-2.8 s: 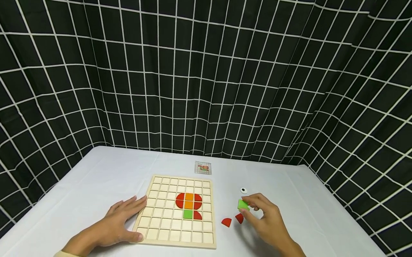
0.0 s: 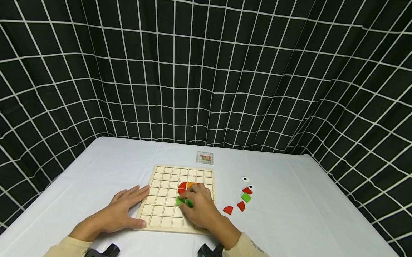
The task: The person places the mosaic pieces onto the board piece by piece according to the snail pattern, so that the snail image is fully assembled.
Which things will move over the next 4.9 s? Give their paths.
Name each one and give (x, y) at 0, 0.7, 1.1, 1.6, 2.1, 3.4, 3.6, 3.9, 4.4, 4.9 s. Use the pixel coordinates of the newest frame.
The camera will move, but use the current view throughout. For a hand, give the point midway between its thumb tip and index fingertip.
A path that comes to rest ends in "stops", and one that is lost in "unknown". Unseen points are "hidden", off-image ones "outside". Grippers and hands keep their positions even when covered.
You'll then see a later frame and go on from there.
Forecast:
red quarter-circle tile: (229, 210) (229, 210) (229, 210) (229, 210) (231, 208) (231, 206) (231, 205) (230, 203) (226, 197) (214, 188)
right hand: (183, 201) (200, 186) (224, 183) (232, 200) (231, 209) (232, 208) (232, 208) (233, 205) (229, 199) (217, 189)

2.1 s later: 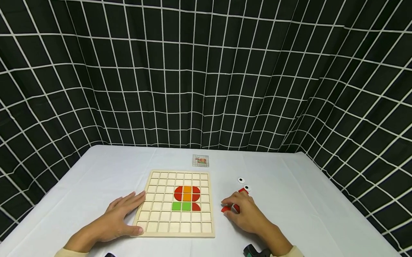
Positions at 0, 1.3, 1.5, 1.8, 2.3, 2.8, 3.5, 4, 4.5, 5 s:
red quarter-circle tile: (225, 209) (226, 207) (225, 206) (225, 204) (221, 198) (208, 190) (179, 187) (167, 192) (165, 203) (166, 205)
right hand: (227, 210) (227, 209) (228, 209) (229, 205) (224, 200) (211, 191) (182, 189) (171, 194) (168, 203) (167, 205)

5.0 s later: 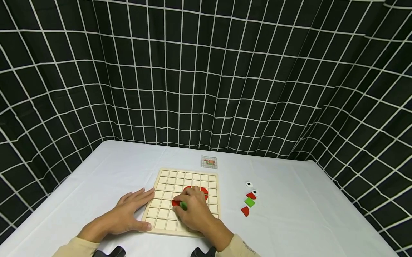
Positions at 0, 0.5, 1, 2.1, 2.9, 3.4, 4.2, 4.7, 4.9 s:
green square tile: (250, 202) (250, 202) (250, 202) (250, 202) (250, 202) (250, 203) (251, 201) (240, 188) (232, 185)
right hand: (177, 204) (177, 201) (207, 182) (255, 188) (253, 203) (254, 204) (254, 202) (243, 190) (234, 186)

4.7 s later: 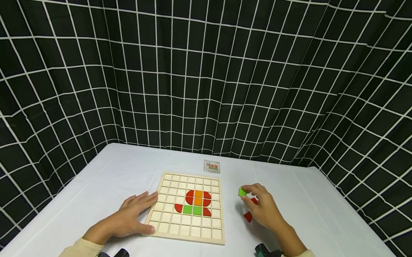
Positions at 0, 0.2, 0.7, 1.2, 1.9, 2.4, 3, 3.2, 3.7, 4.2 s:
green square tile: (243, 192) (235, 189) (216, 186) (195, 187) (180, 197) (180, 199) stops
right hand: (245, 194) (237, 190) (219, 187) (197, 188) (183, 197) (183, 198) (186, 196) (189, 196) (212, 193) (237, 194)

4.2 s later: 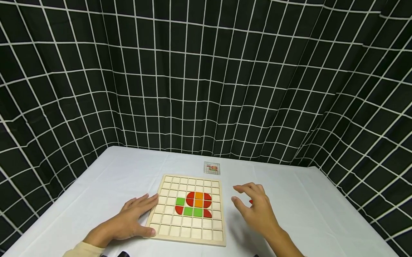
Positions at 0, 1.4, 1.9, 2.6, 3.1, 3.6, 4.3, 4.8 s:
red quarter-circle tile: hidden (247, 215) (248, 210) (241, 199) (224, 189) (202, 181) (184, 187) (182, 192)
right hand: (237, 194) (248, 217) (249, 210) (242, 199) (225, 189) (203, 181) (184, 186) (182, 193)

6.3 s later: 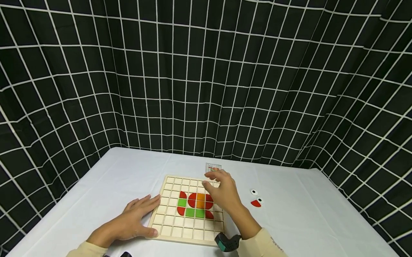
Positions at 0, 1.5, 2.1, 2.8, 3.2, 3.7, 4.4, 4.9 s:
red quarter-circle tile: (256, 203) (256, 203) (255, 202) (251, 202) (248, 204) (246, 204) (236, 190) (219, 184)
right hand: (208, 179) (261, 196) (259, 202) (255, 204) (253, 205) (251, 206) (241, 192) (224, 185)

